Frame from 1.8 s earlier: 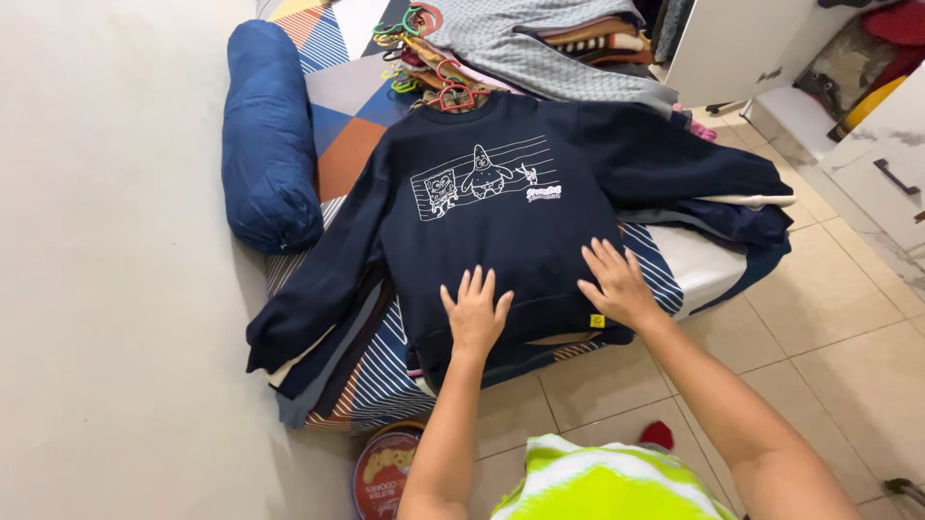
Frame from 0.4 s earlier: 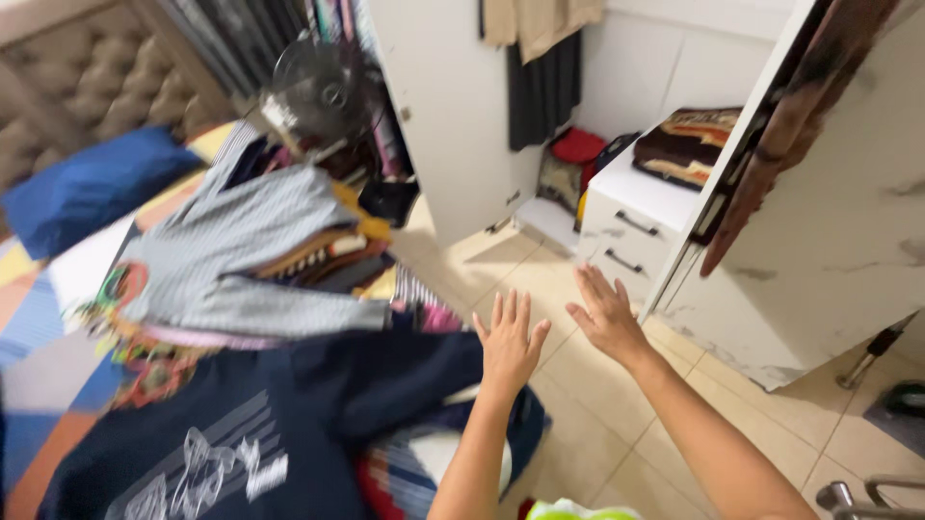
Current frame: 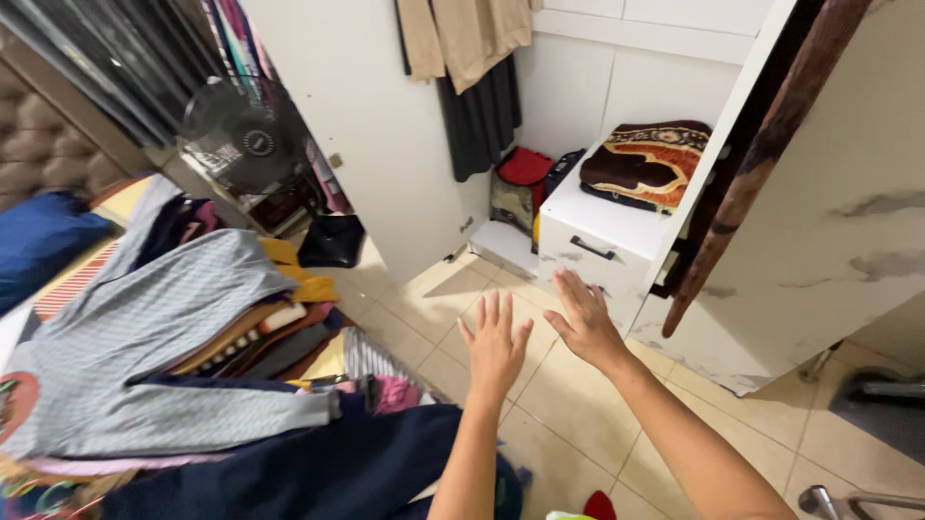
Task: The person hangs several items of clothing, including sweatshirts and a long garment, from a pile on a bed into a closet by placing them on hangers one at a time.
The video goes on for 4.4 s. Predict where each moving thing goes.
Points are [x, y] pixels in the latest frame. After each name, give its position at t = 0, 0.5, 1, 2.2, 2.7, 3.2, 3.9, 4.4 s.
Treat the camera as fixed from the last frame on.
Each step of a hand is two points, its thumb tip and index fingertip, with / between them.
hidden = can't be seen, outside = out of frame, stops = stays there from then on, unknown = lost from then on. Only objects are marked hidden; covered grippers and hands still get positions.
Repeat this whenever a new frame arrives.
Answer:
beige Summer hoodie on a hanger: [465, 32] [465, 32] [465, 32] [465, 32] [465, 32] outside outside outside
left hand: [529, 322]/[507, 293] [524, 271]/[499, 249] [466, 216]/[447, 196] [476, 43]/[460, 26] outside outside outside outside
right hand: [546, 315]/[557, 274] [536, 261]/[555, 226] [494, 191]/[515, 161] [509, 16]/outside outside outside outside outside

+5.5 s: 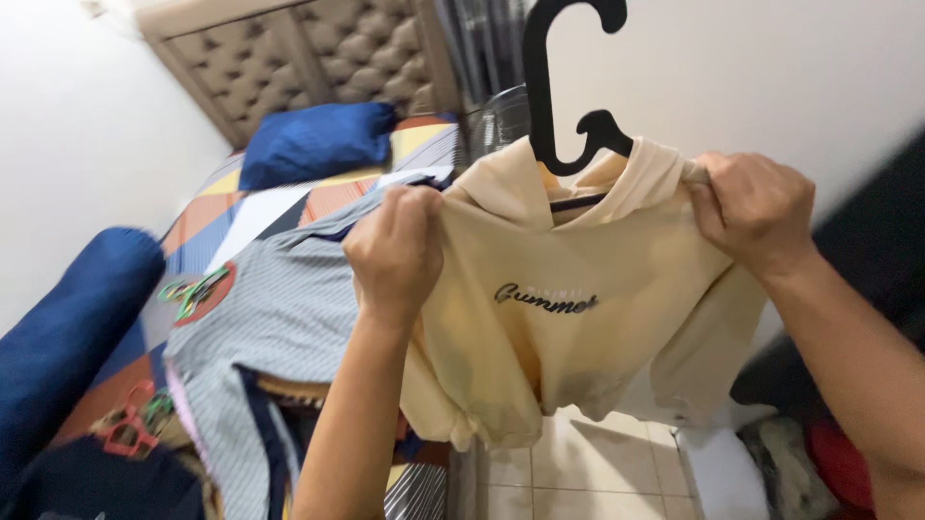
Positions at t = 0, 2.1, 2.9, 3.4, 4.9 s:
beige Summer hoodie on a hanger: [556, 318] [361, 234] [326, 305] [327, 314] [311, 294]
left hand: [429, 197]/[431, 199] [163, 287]/[159, 237] [247, 323]/[216, 317] [255, 339]/[215, 334] [274, 446]/[278, 444]
right hand: [696, 170]/[708, 168] [303, 95]/[294, 75] [276, 280]/[256, 262] [274, 293]/[253, 273] [275, 419]/[277, 421]

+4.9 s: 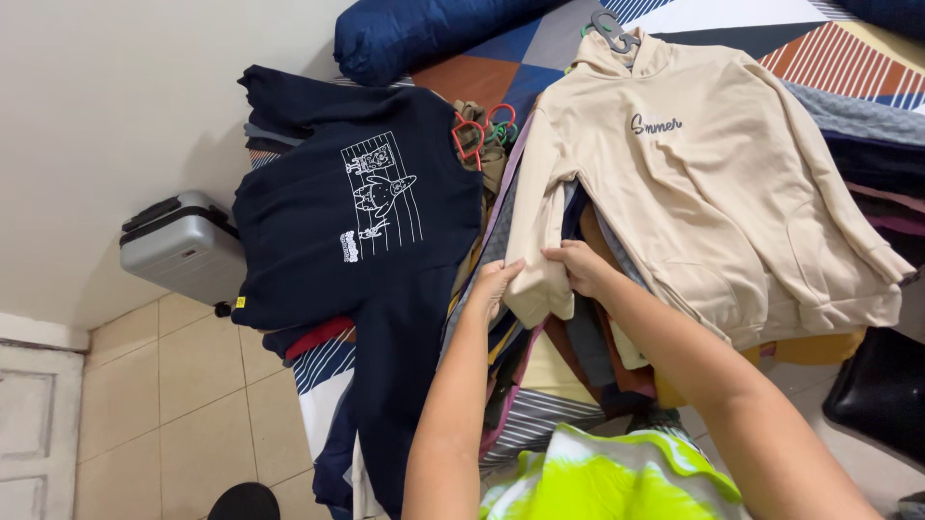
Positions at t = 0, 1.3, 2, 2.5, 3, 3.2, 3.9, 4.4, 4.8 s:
beige Summer hoodie on a hanger: [687, 188] [679, 183] [645, 220] [669, 222] [710, 200] [643, 222] [668, 214] [664, 197] [659, 201]
left hand: [521, 261]/[523, 260] [557, 263]/[547, 222] [745, 256]/[750, 226] [769, 219]/[778, 194] [769, 190]/[777, 177] [765, 221]/[765, 208] [718, 284]/[704, 243] [671, 344]/[672, 324] [654, 337]/[655, 335]
right hand: [544, 249]/[541, 248] [600, 236]/[611, 220] [800, 275]/[803, 257] outside outside outside [758, 262]/[766, 242] [738, 304]/[757, 282] [764, 310]/[774, 308]

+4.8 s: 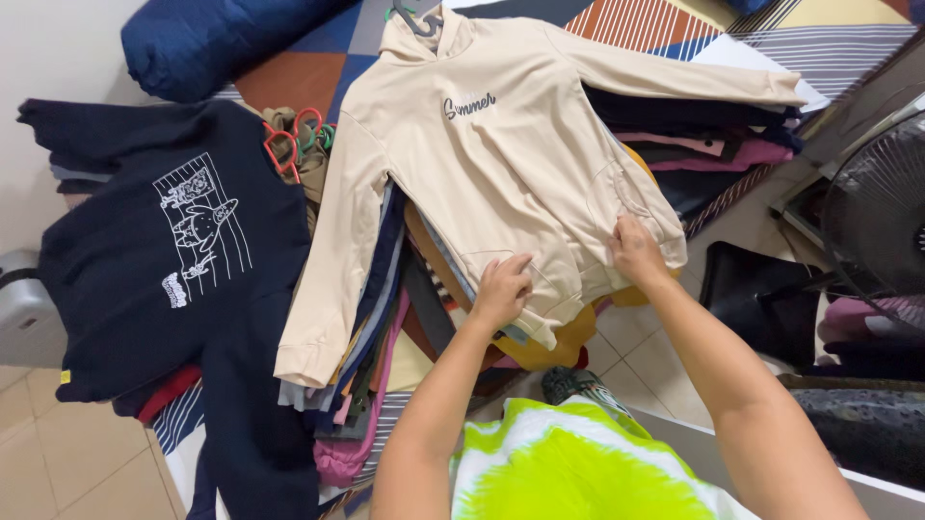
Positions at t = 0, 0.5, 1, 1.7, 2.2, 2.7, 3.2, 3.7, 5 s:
left hand: [526, 292]/[526, 290] [513, 293]/[518, 285] [514, 310]/[517, 306] [529, 295]/[514, 299] [579, 272]/[566, 243] [649, 307]/[646, 264] [805, 435]/[837, 392] outside unknown
right hand: [612, 239]/[619, 235] [607, 241]/[620, 229] [613, 244]/[617, 240] [648, 231]/[658, 226] [646, 249]/[672, 219] [685, 313]/[732, 284] [840, 456]/outside outside unknown

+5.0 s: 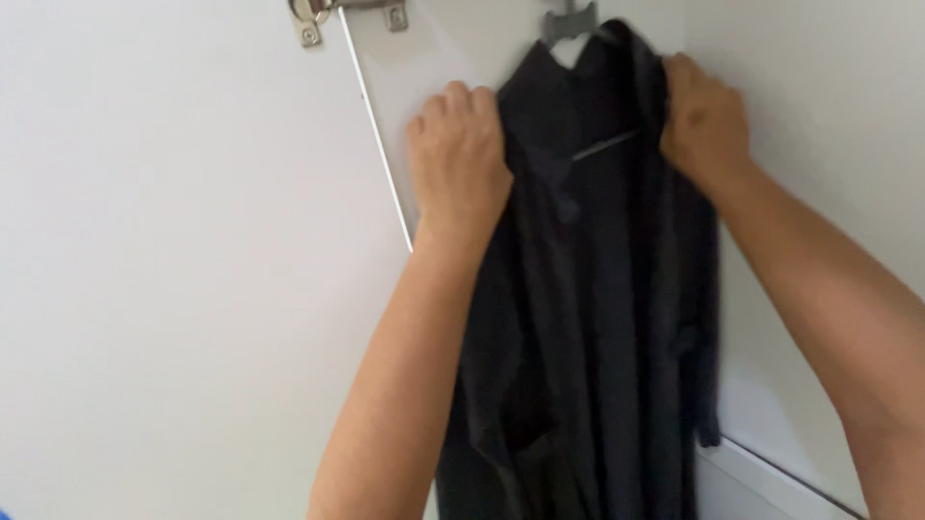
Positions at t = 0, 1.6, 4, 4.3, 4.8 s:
long dark grey cardigan on a hanger: [585, 318] [499, 459] outside outside outside
left hand: [471, 136]/[481, 116] [289, 374]/[264, 363] unknown
right hand: [678, 103]/[671, 72] [599, 233]/[588, 229] unknown

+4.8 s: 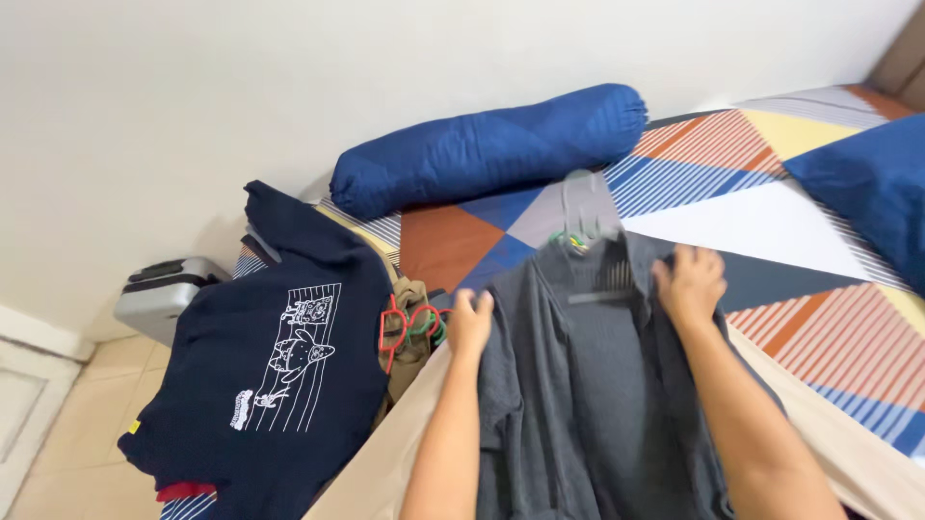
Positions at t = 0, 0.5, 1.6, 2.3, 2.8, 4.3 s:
long dark grey cardigan on a hanger: [607, 419] [610, 446] outside outside outside outside
left hand: [485, 294]/[470, 293] [481, 317]/[472, 315] [443, 453]/[438, 446] [415, 516]/[427, 513] outside outside
right hand: [656, 268]/[678, 248] [631, 306]/[648, 282] [473, 500]/[493, 476] outside outside outside

